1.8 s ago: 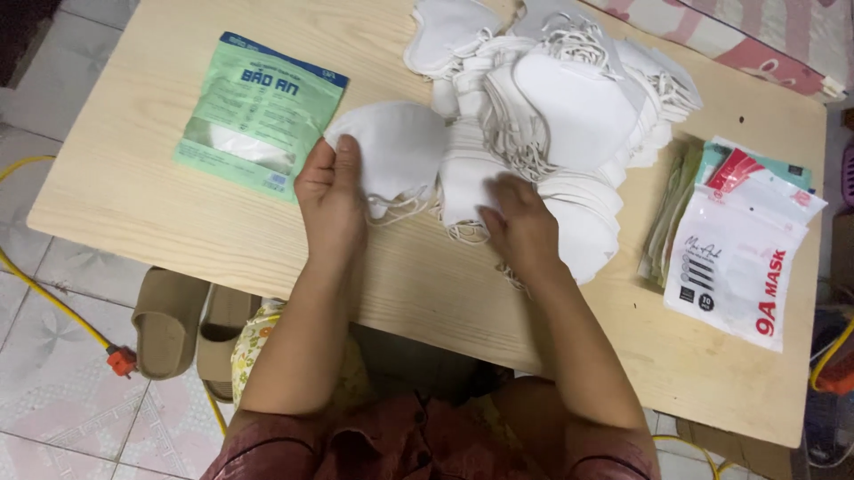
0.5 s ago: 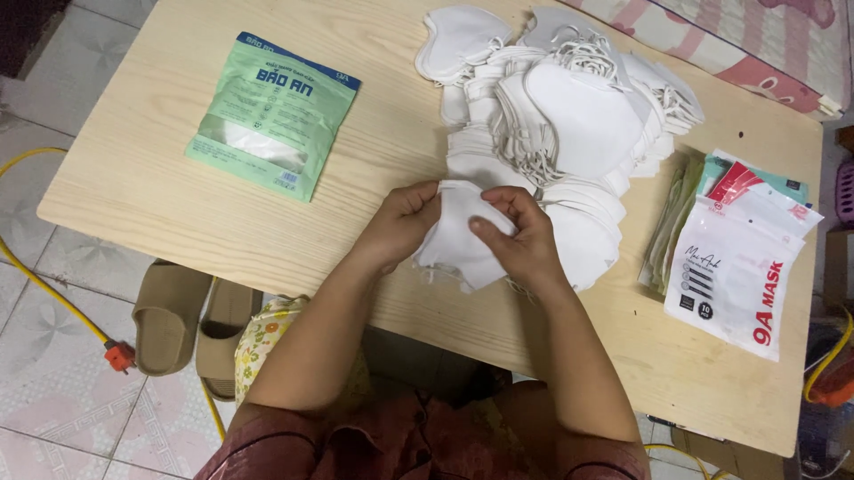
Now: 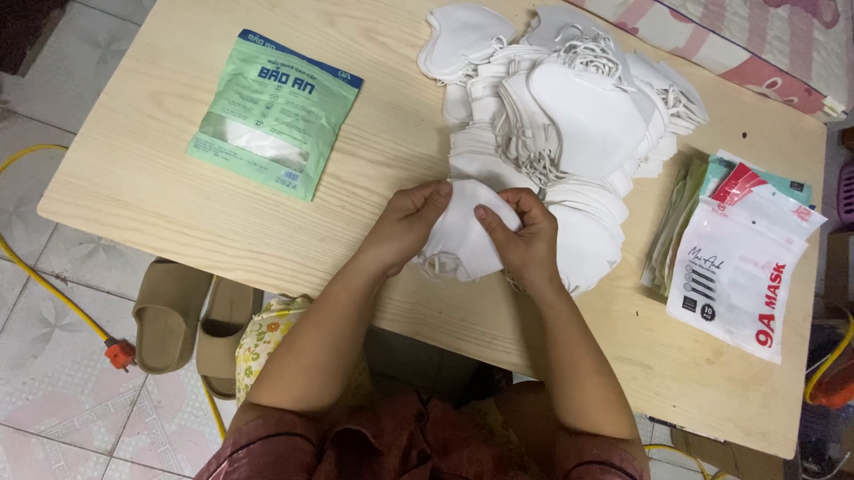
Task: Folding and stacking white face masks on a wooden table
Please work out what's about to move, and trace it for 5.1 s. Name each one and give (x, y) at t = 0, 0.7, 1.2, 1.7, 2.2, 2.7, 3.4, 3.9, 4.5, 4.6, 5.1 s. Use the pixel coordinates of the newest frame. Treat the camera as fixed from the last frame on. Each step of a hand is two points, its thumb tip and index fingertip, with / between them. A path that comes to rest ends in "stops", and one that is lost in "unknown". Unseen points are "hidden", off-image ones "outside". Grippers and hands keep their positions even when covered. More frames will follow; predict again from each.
small stack of white face masks: (460, 229) (400, 146) (406, 149) (439, 220) (452, 237) (413, 155) (413, 154) (456, 232) (486, 242) (489, 244) (503, 246)
white face mask: hidden (466, 180) (471, 183) (470, 245) (458, 241) hidden hidden hidden hidden hidden hidden
white face mask: hidden hidden hidden hidden hidden (469, 183) (471, 189) (493, 253) (491, 239) (492, 244) (502, 246)
left hand: (449, 185)/(469, 200) (375, 148)/(375, 123) (382, 151)/(382, 125) (435, 192)/(446, 196) (457, 205)/(460, 215) (393, 156)/(394, 131) (394, 154)/(394, 132) (467, 207)/(479, 210) (485, 220)/(494, 210) (480, 216)/(492, 204) (471, 218)/(480, 180)
right hand: (479, 209)/(493, 202) (465, 194)/(486, 147) (462, 201)/(471, 193) (467, 241)/(484, 211) (449, 231)/(473, 207) (476, 197)/(494, 154) (471, 206)/(484, 181) (489, 246)/(500, 229) (475, 241)/(498, 228) (489, 240)/(512, 213) (564, 233)/(576, 215)

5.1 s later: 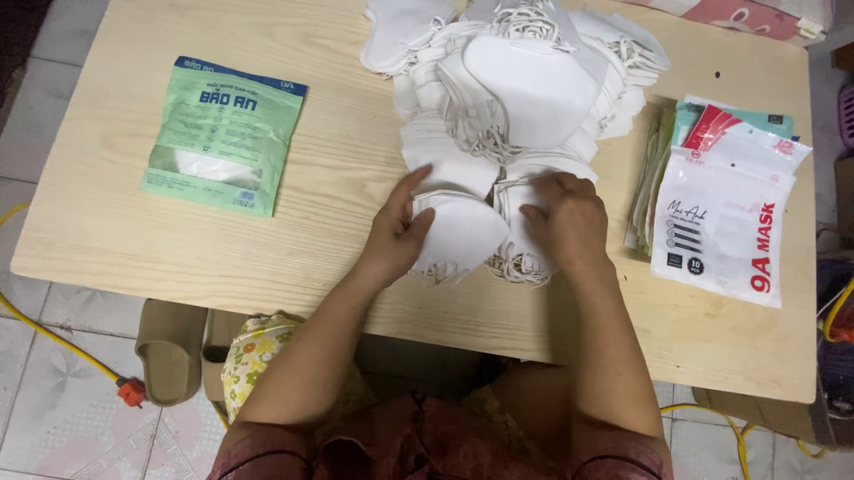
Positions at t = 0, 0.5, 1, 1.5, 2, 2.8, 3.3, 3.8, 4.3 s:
small stack of white face masks: (460, 233) (456, 232) (457, 244) (462, 236) (457, 232) (454, 247) (455, 254) (456, 241) (453, 235)
white face mask: (540, 227) (540, 237) (476, 257) (464, 238) (460, 235) hidden hidden hidden hidden
white face mask: hidden hidden (542, 224) (542, 224) (517, 225) (443, 253) (440, 257) (428, 242) (418, 236)
left hand: (424, 211)/(426, 171) (429, 216)/(451, 208) (452, 215)/(462, 206) (442, 208)/(450, 199) (438, 206)/(444, 199) (449, 223)/(459, 217) (454, 226)/(464, 217) (440, 216)/(449, 208) (437, 209)/(446, 202)
right hand: (529, 209)/(539, 189) (549, 204)/(559, 193) (464, 227)/(468, 210) (521, 214)/(526, 187) (525, 209)/(529, 195) (475, 234)/(478, 220) (463, 235)/(467, 222) (530, 215)/(540, 191) (561, 200)/(564, 192)

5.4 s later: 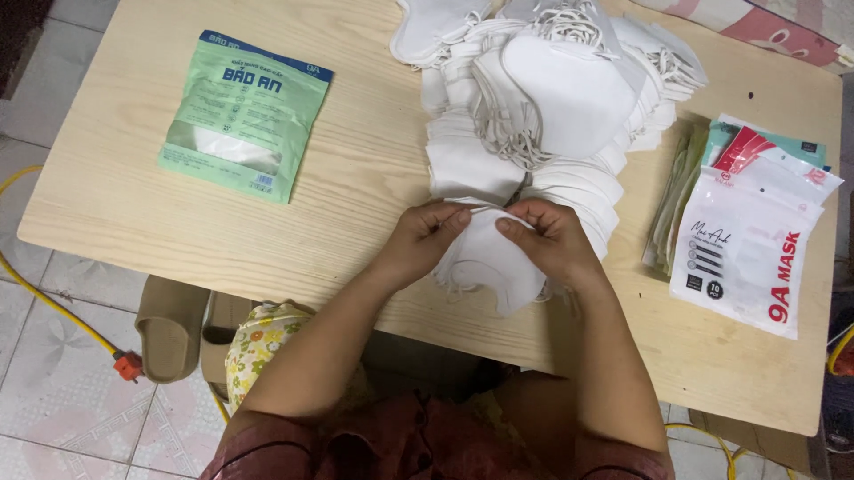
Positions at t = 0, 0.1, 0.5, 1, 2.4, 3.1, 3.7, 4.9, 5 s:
small stack of white face masks: (480, 249) (481, 249) (482, 238) (492, 214) (478, 292) (476, 278) (472, 269) (479, 282) (476, 278)
white face mask: (496, 260) (497, 260) (485, 238) (495, 214) hidden hidden hidden hidden hidden
white face mask: hidden hidden (549, 247) (548, 242) (485, 294) (478, 279) (473, 269) hidden hidden
white face mask: hidden hidden hidden hidden (566, 252) (566, 252) (552, 258) (481, 296) (479, 292)
left hand: (469, 213)/(485, 213) (468, 212)/(485, 215) (462, 210)/(470, 202) (464, 184)/(471, 176) (466, 273)/(477, 263) (459, 259)/(468, 243) (450, 247)/(461, 234) (461, 256)/(470, 238) (457, 254)/(467, 238)
right hand: (501, 225)/(502, 220) (498, 224)/(499, 223) (554, 218)/(560, 195) (555, 223)/(565, 204) (510, 280)/(508, 274) (543, 241)/(547, 234) (573, 239)/(586, 232) (519, 246)/(530, 234) (549, 228)/(563, 218)

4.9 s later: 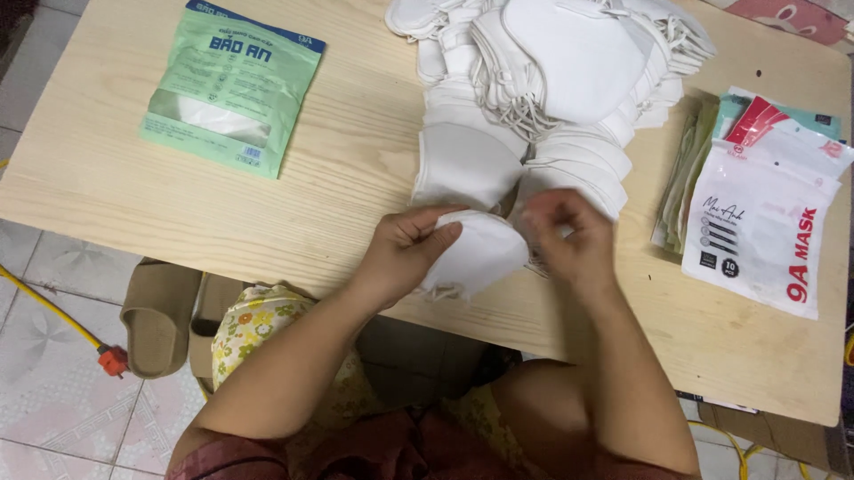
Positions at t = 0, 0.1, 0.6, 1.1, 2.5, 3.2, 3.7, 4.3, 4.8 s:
small stack of white face masks: (478, 251) (475, 247) (474, 248) (470, 242) (475, 261) (479, 249) (466, 234) (476, 260) (478, 255)
white face mask: hidden (544, 214) (544, 214) (544, 216) (484, 265) (482, 250) hidden hidden hidden
white face mask: hidden hidden hidden hidden (572, 201) (546, 214) (558, 230) (485, 267) (481, 258)
left hand: (458, 222)/(468, 204) (454, 221)/(464, 204) (456, 223)/(466, 209) (447, 222)/(457, 208) (461, 235)/(476, 222) (450, 238)/(476, 223) (459, 222)/(467, 209) (469, 226)/(478, 218) (464, 229)/(470, 222)
right hand: (521, 214)/(532, 202) (552, 197)/(567, 185) (557, 200)/(569, 186) (569, 191)/(573, 184) (487, 241)/(501, 231) (557, 207)/(578, 184) (580, 217)/(598, 206) (490, 246)/(497, 232) (556, 209)/(575, 185)

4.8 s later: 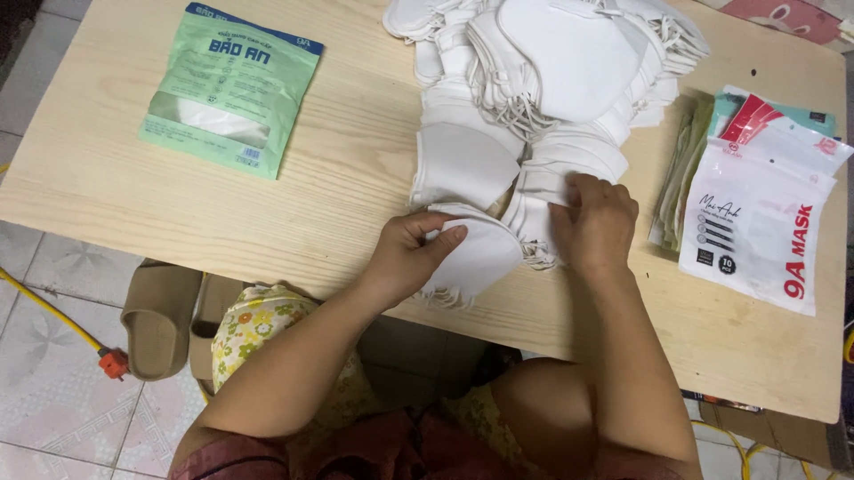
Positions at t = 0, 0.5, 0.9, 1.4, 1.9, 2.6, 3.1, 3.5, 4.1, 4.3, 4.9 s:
small stack of white face masks: (475, 253) (470, 246) (462, 240) (476, 257) (480, 251) (463, 244) (478, 257) stops
white face mask: (543, 213) (557, 206) (525, 264) (488, 269) (482, 254) hidden hidden hidden hidden hidden hidden
white face mask: hidden hidden hidden (555, 196) (555, 196) (518, 259) (492, 270) (485, 253) (479, 249) (478, 248) hidden
white face mask: hidden hidden hidden hidden hidden hidden (555, 198) (555, 198) (549, 201) (586, 191) (489, 260)
left hand: (461, 228)/(467, 221) (455, 218)/(466, 216) (452, 214)/(463, 218) (463, 225)/(474, 227) (456, 223)/(469, 221) (451, 218)/(464, 215) (464, 228)/(477, 224) (457, 226)/(470, 223) (457, 221)/(468, 221) (458, 221)/(457, 241) (458, 216)/(470, 212)
right hand: (553, 208)/(572, 184) (597, 188)/(600, 186) (543, 230)/(553, 217) (500, 237)/(502, 232) (551, 209)/(582, 167) (533, 234)/(546, 219) (499, 245)/(504, 235) (543, 201)/(565, 178) (572, 195)/(586, 194) (621, 191)/(638, 193) (496, 234)/(501, 245)

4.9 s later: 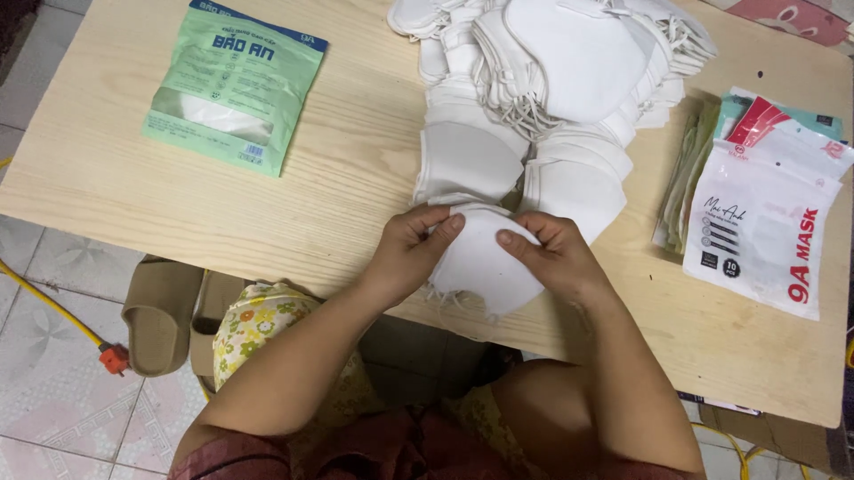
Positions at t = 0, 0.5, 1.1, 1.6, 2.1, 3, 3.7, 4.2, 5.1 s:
white face mask: (574, 196) (574, 196) (555, 207) (552, 249) (501, 268) (487, 253) (482, 248) hidden hidden
white face mask: hidden hidden hidden hidden (562, 197) (562, 197) (587, 246) (502, 272) (493, 274)
right hand: (498, 234)/(503, 245) (546, 197)/(558, 187) (574, 191)/(587, 180) (588, 214)/(598, 206) (504, 234)/(508, 230) (551, 213)/(579, 176) (623, 212)/(633, 192) (503, 231)/(501, 233) (506, 217)/(504, 225)

